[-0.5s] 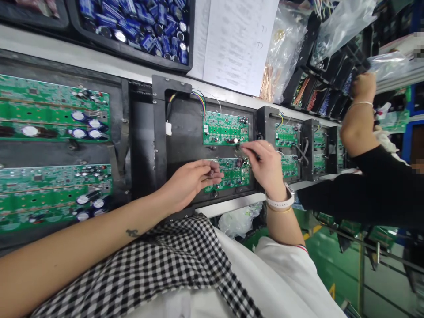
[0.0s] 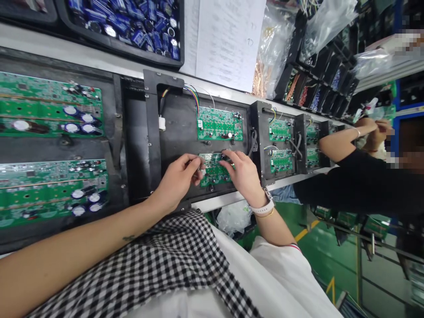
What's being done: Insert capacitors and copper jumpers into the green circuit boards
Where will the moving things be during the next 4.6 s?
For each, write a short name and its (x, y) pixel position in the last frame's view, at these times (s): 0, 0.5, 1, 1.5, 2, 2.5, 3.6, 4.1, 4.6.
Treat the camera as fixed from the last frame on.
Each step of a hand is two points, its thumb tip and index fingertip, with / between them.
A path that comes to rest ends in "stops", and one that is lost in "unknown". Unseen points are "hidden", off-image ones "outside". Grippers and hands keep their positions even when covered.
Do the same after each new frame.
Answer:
black tray with two green circuit boards: (201, 144) (201, 144) (201, 144) (201, 144) (201, 144) (201, 144) (193, 143) stops
handful of brown capacitors: (200, 168) (187, 165) (189, 162) (185, 160) (192, 176) hidden hidden hidden hidden
brown capacitor: (224, 159) (217, 144) (206, 133) (202, 136) (191, 133) stops
left hand: (201, 160)/(203, 165) (187, 160)/(193, 160) (188, 155)/(194, 159) (185, 151)/(190, 157) (195, 162)/(199, 167) (145, 154)/(132, 132) (153, 159)/(136, 120) (145, 159)/(137, 119) (142, 162)/(136, 118)
right hand: (225, 160)/(222, 152) (216, 149)/(211, 142) (206, 134)/(207, 133) (201, 137)/(204, 134) (195, 135)/(190, 134) (194, 134)/(190, 133) (195, 134)/(189, 133) (197, 162)/(192, 154) (198, 182)/(196, 181)

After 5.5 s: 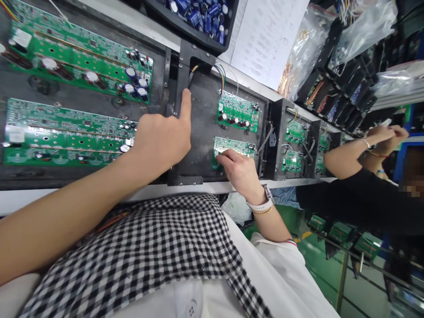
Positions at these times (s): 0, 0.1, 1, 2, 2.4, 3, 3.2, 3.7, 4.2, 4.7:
black tray with two green circuit boards: (220, 125) (220, 125) (219, 125) outside outside outside stops
right hand: (222, 161)/(216, 160) (222, 161)/(217, 160) (258, 153)/(265, 142) (181, 147)/(194, 127) (149, 147)/(166, 127) (172, 123)/(174, 114) (144, 10)/(148, 34) unknown

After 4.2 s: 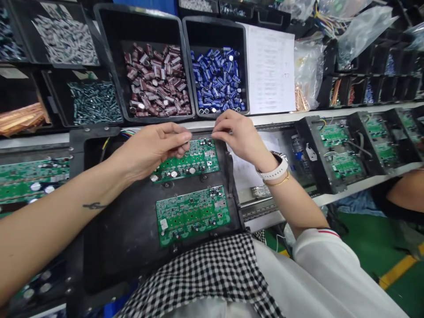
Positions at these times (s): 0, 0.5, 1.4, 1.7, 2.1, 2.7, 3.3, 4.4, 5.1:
handful of blue capacitors: hidden hidden hidden hidden (227, 87) (228, 91) (194, 215) (191, 197) (196, 205)
blue capacitor: hidden hidden hidden hidden hidden hidden (217, 181) (207, 157) (209, 156)
blue capacitor: hidden hidden hidden hidden hidden hidden hidden (204, 181) (215, 165)
left hand: (195, 137)/(191, 141) (194, 139)/(183, 148) (218, 131)/(215, 115) (239, 101)/(228, 77) (240, 91)/(237, 82) (240, 76)/(241, 97) (215, 186)/(209, 201) (212, 182)/(206, 193) (204, 187)/(208, 190)
right hand: (210, 133)/(211, 139) (213, 137)/(214, 145) (221, 169)/(218, 169) (232, 188)/(227, 190) (232, 191)/(222, 193) (229, 195)/(224, 197) (215, 185)/(203, 174) (206, 159)/(204, 158) (215, 167)/(210, 166)

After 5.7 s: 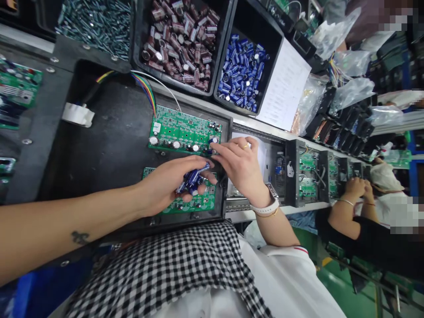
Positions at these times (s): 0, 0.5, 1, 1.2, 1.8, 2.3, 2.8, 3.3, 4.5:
handful of blue capacitors: (192, 180) (195, 187) (194, 185) (190, 188) (187, 190) (189, 185) (184, 197) (168, 239) (183, 261)
blue capacitor: (206, 166) (211, 171) (222, 146) (223, 144) (222, 144) (221, 146) (226, 156) (221, 153) (220, 156)
blue capacitor: hidden hidden hidden hidden (212, 170) (209, 166) (199, 185) (196, 207) (211, 194)
left hand: (209, 162)/(213, 166) (212, 164)/(214, 176) (210, 168)/(217, 166) (211, 169)/(216, 167) (213, 165)/(212, 175) (211, 162)/(208, 175) (208, 179)/(214, 178) (198, 204)/(192, 215) (203, 234)/(214, 231)
right hand: (216, 156)/(211, 148) (210, 182)/(211, 167) (226, 148)/(220, 143) (225, 146)/(220, 142) (226, 146)/(220, 142) (224, 147)/(217, 143) (228, 157)/(224, 151) (225, 154)/(226, 153) (213, 199)/(209, 192)

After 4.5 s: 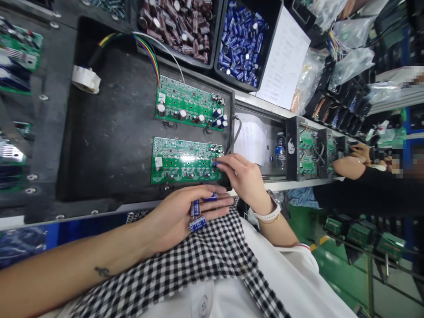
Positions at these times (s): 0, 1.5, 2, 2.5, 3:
handful of blue capacitors: (198, 215) (205, 210) (209, 205) (212, 198) (217, 195)
blue capacitor: (211, 196) (215, 174) stops
blue capacitor: hidden hidden (215, 199) (223, 168) (223, 166)
left hand: (214, 193)/(224, 190) (218, 197)/(223, 202) (220, 187)/(221, 198) (217, 186)/(227, 192) (216, 190)/(221, 194)
right hand: (220, 165)/(215, 161) (221, 181)/(212, 173) (230, 200)/(222, 182) (228, 171)/(220, 165) (223, 170)/(221, 165)

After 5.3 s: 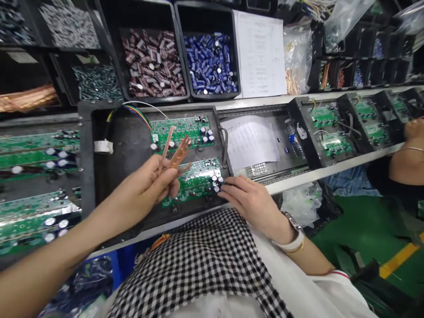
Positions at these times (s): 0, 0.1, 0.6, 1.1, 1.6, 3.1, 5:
bunch of copper jumper strips: (175, 157) (171, 157) (149, 154) (118, 133) (133, 139) (131, 168) hidden
copper jumper strip: hidden hidden (151, 143) (169, 131) hidden hidden hidden
copper jumper strip: hidden hidden hidden (135, 136) (140, 158) (166, 181) hidden
copper jumper strip: hidden hidden hidden hidden hidden (147, 170) (211, 168)
right hand: (221, 194)/(217, 187) (210, 189)/(205, 177) (168, 154)/(156, 164) (178, 124)/(173, 132) (140, 129)/(145, 137) (178, 181)/(173, 185) (219, 165)/(216, 164)

